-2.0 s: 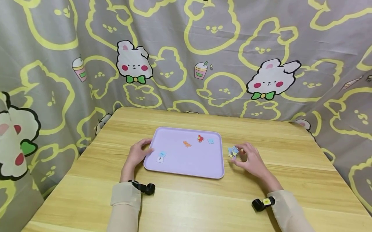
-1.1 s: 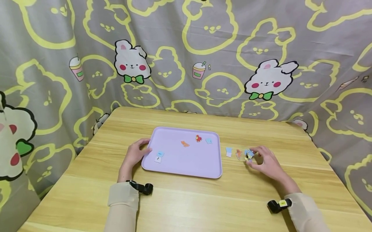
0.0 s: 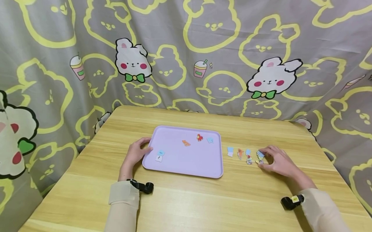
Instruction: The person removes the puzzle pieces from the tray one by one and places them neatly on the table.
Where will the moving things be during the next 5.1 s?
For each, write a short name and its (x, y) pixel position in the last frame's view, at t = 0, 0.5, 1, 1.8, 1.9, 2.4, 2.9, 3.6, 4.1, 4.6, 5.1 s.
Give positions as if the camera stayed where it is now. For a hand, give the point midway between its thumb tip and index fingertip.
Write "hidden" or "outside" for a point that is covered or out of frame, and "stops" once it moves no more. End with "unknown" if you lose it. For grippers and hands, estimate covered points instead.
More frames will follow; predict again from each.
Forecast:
small light blue puzzle piece: (210, 140) (210, 140) (210, 140) (210, 140) (210, 140) (210, 140) (209, 140) (207, 145) (204, 148) (210, 152) (219, 157)
right hand: (260, 159) (259, 159) (257, 155) (223, 145) (220, 144) (212, 142) (211, 143) (209, 148) (205, 150) (210, 154) (220, 159)

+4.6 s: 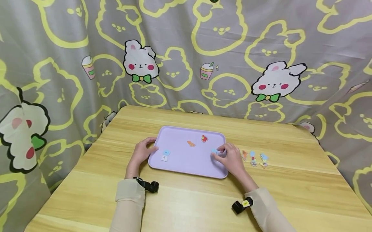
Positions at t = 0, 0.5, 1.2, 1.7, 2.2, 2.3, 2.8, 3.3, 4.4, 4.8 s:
small light blue puzzle piece: (216, 152) (224, 157) (236, 163) (236, 165) stops
right hand: (216, 154) (225, 160) (238, 165) (238, 168) (237, 169) (237, 168) (221, 159) (191, 158) (165, 157) (164, 158)

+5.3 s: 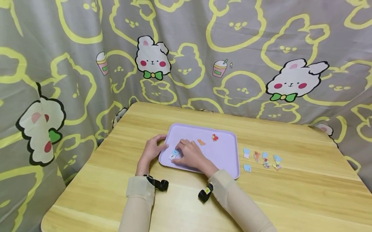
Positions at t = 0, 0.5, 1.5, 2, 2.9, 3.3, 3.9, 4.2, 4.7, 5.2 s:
blue and white puzzle piece: (174, 155) (175, 155) (187, 156) (193, 157) (206, 158) (211, 159) (223, 161) (227, 163) (236, 166) (247, 168)
right hand: (174, 157) (175, 158) (188, 159) (194, 158) (206, 160) (212, 161) (223, 164) (227, 165) (237, 168) (248, 170)

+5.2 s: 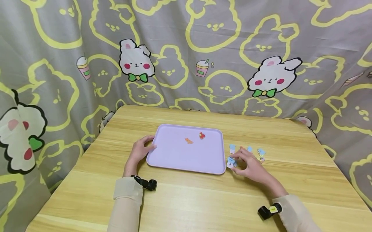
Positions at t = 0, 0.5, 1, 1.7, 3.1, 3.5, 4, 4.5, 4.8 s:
blue and white puzzle piece: (231, 162) (238, 164) (244, 167) stops
right hand: (232, 165) (240, 165) (245, 168) (244, 166) (209, 146) (206, 141) (203, 139) stops

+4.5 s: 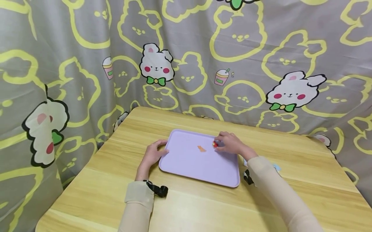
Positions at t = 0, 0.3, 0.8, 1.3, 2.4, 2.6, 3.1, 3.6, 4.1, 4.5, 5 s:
red puzzle piece: (216, 145) (216, 145) (217, 147) (219, 149) (221, 150) (221, 150) (225, 151) (231, 155) (239, 160) (248, 165) (257, 173)
right hand: (216, 146) (215, 147) (217, 148) (219, 151) (220, 151) (220, 151) (224, 152) (230, 156) (239, 162) (248, 167) (258, 175)

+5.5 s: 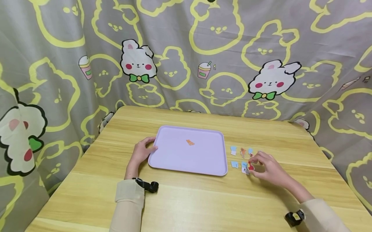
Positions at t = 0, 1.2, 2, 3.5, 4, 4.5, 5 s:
right hand: (251, 169) (255, 172) (254, 170) (203, 147) (192, 144) (190, 143) (189, 145)

